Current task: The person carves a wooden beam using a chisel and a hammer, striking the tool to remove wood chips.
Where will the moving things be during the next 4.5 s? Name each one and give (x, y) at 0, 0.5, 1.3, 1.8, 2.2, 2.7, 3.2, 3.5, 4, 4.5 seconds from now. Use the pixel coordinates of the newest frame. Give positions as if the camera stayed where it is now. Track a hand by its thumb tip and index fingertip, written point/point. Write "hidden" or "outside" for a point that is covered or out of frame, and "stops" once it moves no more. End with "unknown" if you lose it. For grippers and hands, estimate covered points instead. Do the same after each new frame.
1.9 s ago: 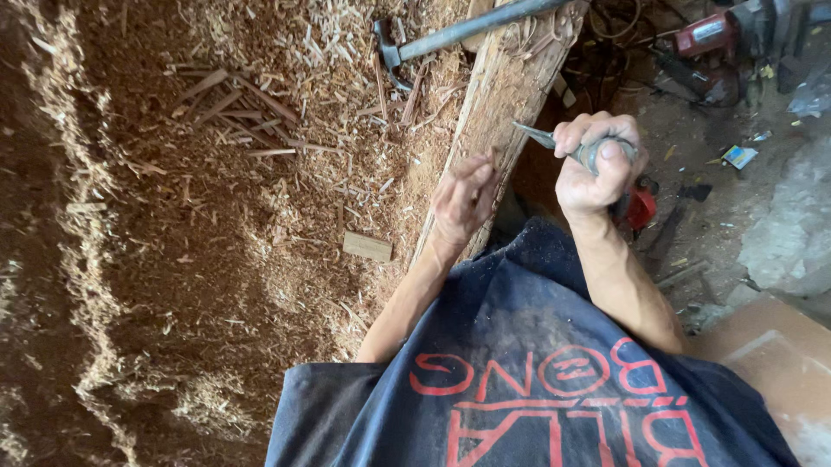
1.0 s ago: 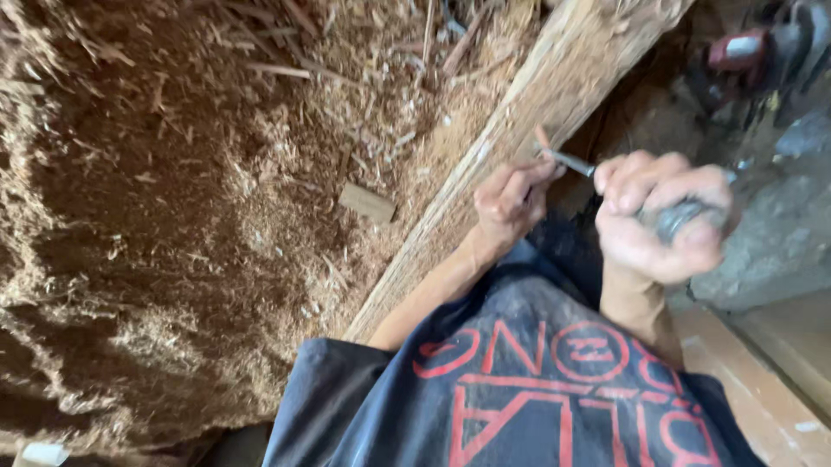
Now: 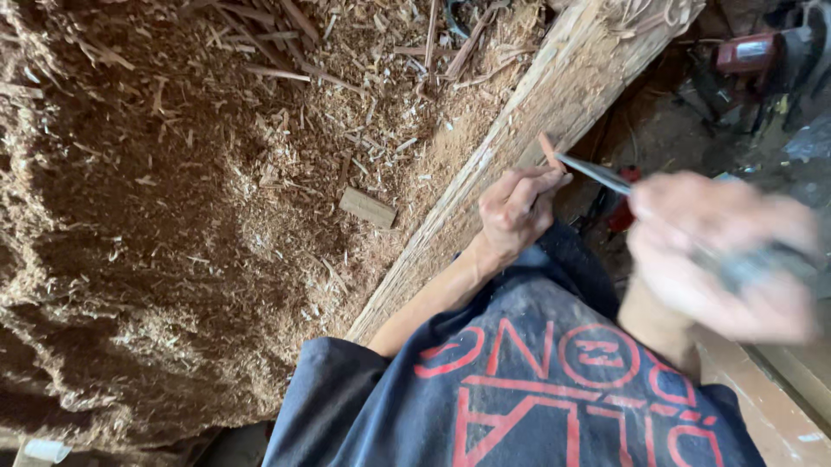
steel chisel with grey wrapped handle: (669, 214) (641, 174) (620, 202) (630, 212) (635, 163) (619, 158) (615, 203) (618, 214) (627, 209) (621, 201)
left hand: (555, 179)/(556, 175) (552, 194)/(553, 192) (551, 181)/(556, 174) (554, 179)/(560, 177) (552, 190)/(556, 185) (557, 191)/(567, 185) (544, 193)/(562, 183) (550, 190)/(561, 184) stops
right hand: (776, 260)/(710, 234) (780, 180)/(690, 170) (692, 241)/(657, 221) (688, 265)/(654, 231) (756, 179)/(680, 165) (674, 175)/(647, 168) (657, 245)/(629, 211) (645, 221)/(621, 195) (660, 257)/(639, 235) (666, 256)/(639, 227)

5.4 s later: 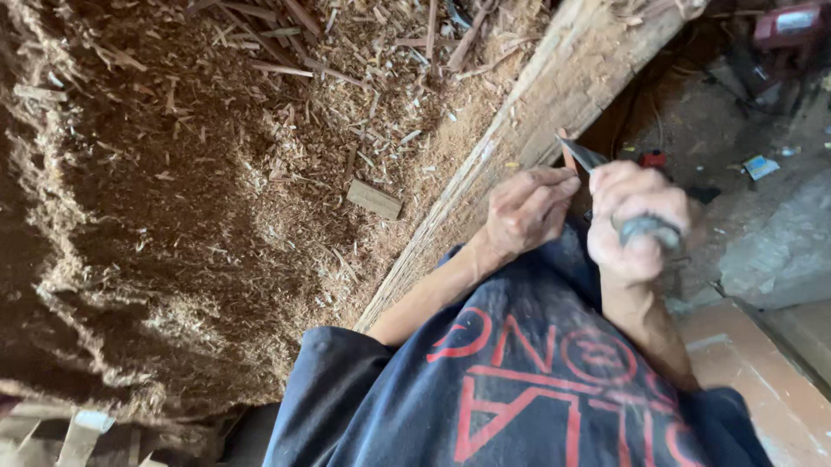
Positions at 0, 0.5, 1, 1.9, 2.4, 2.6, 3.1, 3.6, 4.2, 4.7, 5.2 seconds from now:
steel chisel with grey wrapped handle: (610, 184) (623, 207) (644, 177) (622, 217) (607, 169) (610, 206) (628, 148) (616, 181) (676, 192) (693, 165) (673, 175)
small reddish wooden peg: (569, 156) (572, 148) (562, 146) (561, 139) (560, 149) (565, 141) (375, 27) outside stops
small reddish wooden peg: (431, 27) (431, 27) (431, 27) (431, 27) (431, 27) (431, 27) (431, 27) (441, 27) (453, 27) (565, 113) (581, 124)
left hand: (567, 189)/(573, 182) (568, 193)/(576, 181) (568, 188)/(565, 176) (553, 191)/(572, 175) (555, 184)/(569, 170) (558, 193)/(574, 174) (424, 103)/(405, 99) outside (465, 32)/outside (573, 126)/(565, 109) (586, 154)/(581, 148)
right hand: (639, 235)/(629, 207) (608, 229)/(634, 236) (707, 212)/(677, 191) (665, 298)/(653, 262) (646, 219)/(631, 188) (641, 278)/(628, 244) (675, 158)/(653, 139) (659, 180)/(639, 159) (675, 193)/(656, 162) (751, 181)/(722, 161) (735, 228)/(700, 203)

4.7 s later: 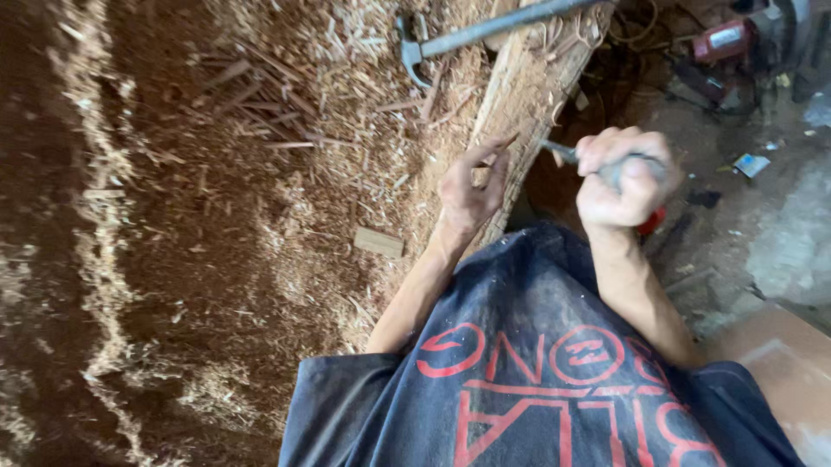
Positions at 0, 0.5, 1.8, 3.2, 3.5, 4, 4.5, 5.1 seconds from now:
steel chisel with grey wrapped handle: (595, 162) (567, 165) (578, 156) (561, 135) (552, 168) (558, 147) (546, 147) (520, 152)
small reddish wooden peg: (497, 147) (510, 152) (506, 142) (508, 142) (513, 150) (511, 141) (502, 148) (517, 159)
left hand: (506, 156)/(493, 142) (521, 175)/(511, 169) (500, 184)/(502, 166) (510, 173)/(515, 157) (512, 174)/(517, 155) (524, 170)/(518, 156) (500, 167)/(500, 160) (516, 172)/(513, 162)
right hand: (639, 164)/(619, 155) (618, 193)/(597, 185) (637, 176)/(615, 163) (631, 144)/(597, 137) (591, 206)/(578, 196) (611, 163)/(591, 163) (604, 185)/(576, 165) (536, 193)/(531, 175)

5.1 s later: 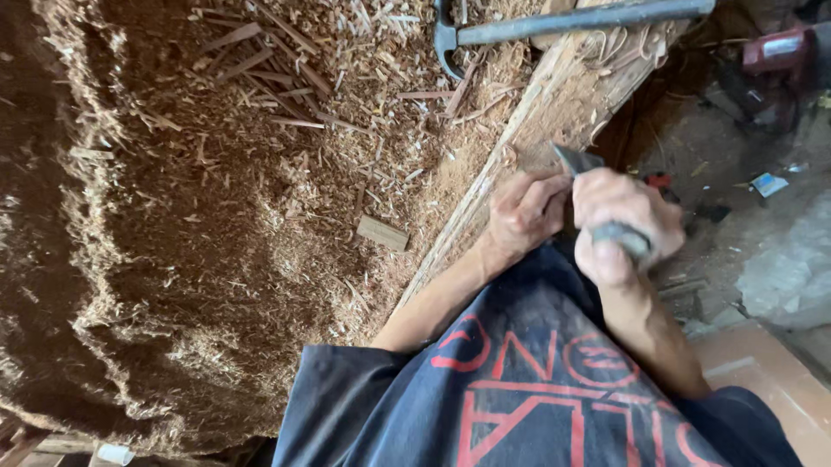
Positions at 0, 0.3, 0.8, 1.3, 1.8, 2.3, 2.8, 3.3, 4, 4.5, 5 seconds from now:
steel chisel with grey wrapped handle: (592, 192) (609, 166) (645, 193) (636, 173) (632, 156) (655, 205) (624, 165) (636, 168) (619, 194) (645, 176) (639, 178)
small reddish wooden peg: (566, 171) (567, 160) (573, 140) (581, 162) (580, 163) (580, 151) (584, 155) (371, 114) hidden hidden hidden
small reddish wooden peg: (462, 88) (462, 88) (462, 88) (462, 88) (462, 88) (462, 88) (462, 88) (462, 88) (446, 131) (435, 159) (524, 142)
left hand: (563, 185)/(564, 179) (570, 183)/(576, 180) (564, 194)/(585, 174) (571, 200)/(589, 178) (583, 190)/(587, 181) (581, 185)/(593, 170) (579, 184)/(591, 176) (378, 157)/(361, 151) (494, 65)/(484, 61) (442, 172)/(444, 154) (522, 178)/(504, 129)
right hand: (607, 246)/(598, 216) (639, 195)/(620, 176) (666, 242)/(655, 226) (664, 213)/(640, 189) (659, 182)/(630, 166) (677, 279)/(650, 241) (651, 191)/(625, 170) (680, 158)/(648, 142) (645, 206)/(629, 178) (675, 179)/(653, 155) (654, 187)/(636, 165)

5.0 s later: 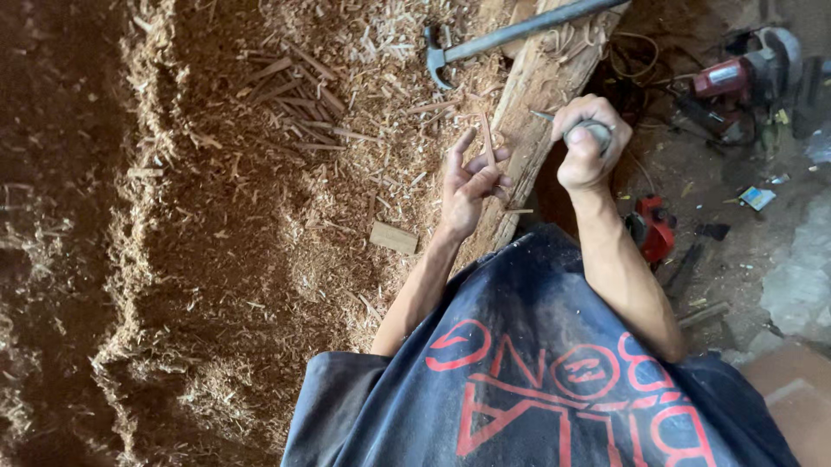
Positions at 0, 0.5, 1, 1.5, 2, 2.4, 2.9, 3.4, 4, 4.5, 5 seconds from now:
steel chisel with grey wrapped handle: (567, 126) (581, 151) (576, 172) (555, 171) (548, 150) (552, 158) (557, 151) (537, 148) (527, 174) (543, 168) (525, 155)
small reddish wooden peg: (488, 140) (495, 151) (503, 163) (507, 168) (506, 155) (509, 156) (506, 161) (505, 164) (499, 165) (502, 161) (508, 174)
left hand: (489, 167)/(472, 132) (504, 185)/(489, 168) (517, 184)/(505, 161) (524, 190)/(513, 182) (522, 180)/(514, 171) (521, 177)/(517, 165) (517, 188)/(516, 173) (514, 190)/(512, 179) (509, 187)/(507, 177) (508, 199)/(511, 181) (507, 207)/(512, 185)
right hand: (577, 125)/(566, 121) (633, 137)/(609, 136) (637, 175)/(616, 172) (603, 174)/(586, 175) (600, 151)/(578, 153) (592, 179)/(581, 177) (623, 165)/(598, 165) (600, 153)/(572, 153) (565, 195)/(555, 192) (578, 185)/(569, 181) (540, 166)/(541, 166)

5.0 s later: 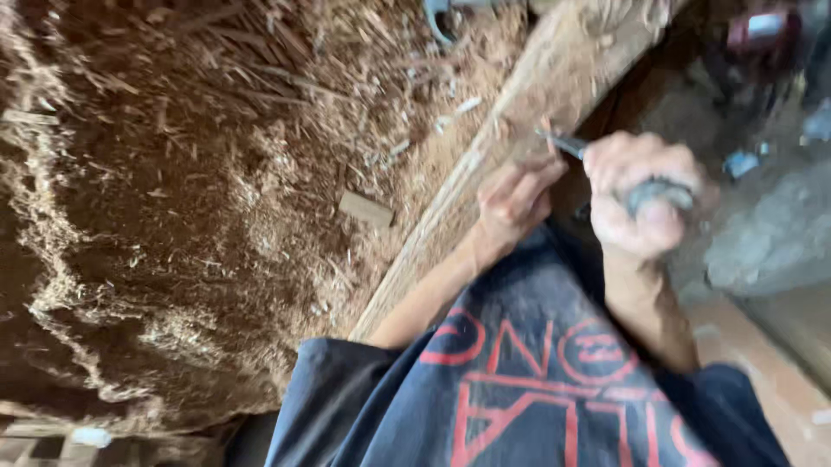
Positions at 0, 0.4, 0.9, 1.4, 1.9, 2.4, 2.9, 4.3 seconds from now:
steel chisel with grey wrapped handle: (606, 165) (616, 132) (613, 160) (602, 151) (603, 152) (631, 185) (627, 170) (616, 155)
small reddish wooden peg: (551, 140) (552, 122) (549, 141) (552, 127) (551, 129) (557, 111) (559, 121) (551, 119)
left hand: (539, 177)/(556, 159) (544, 173)/(562, 155) (564, 171)/(560, 162) (554, 167)/(557, 159) (566, 159)/(566, 151) (556, 165)/(567, 151) stops
right hand: (635, 202)/(621, 176) (673, 174)/(640, 154) (668, 192)/(647, 175) (662, 203)/(628, 167) (666, 187)/(638, 169) (660, 228)/(655, 203) (677, 245)/(648, 209) (674, 225)/(643, 193)

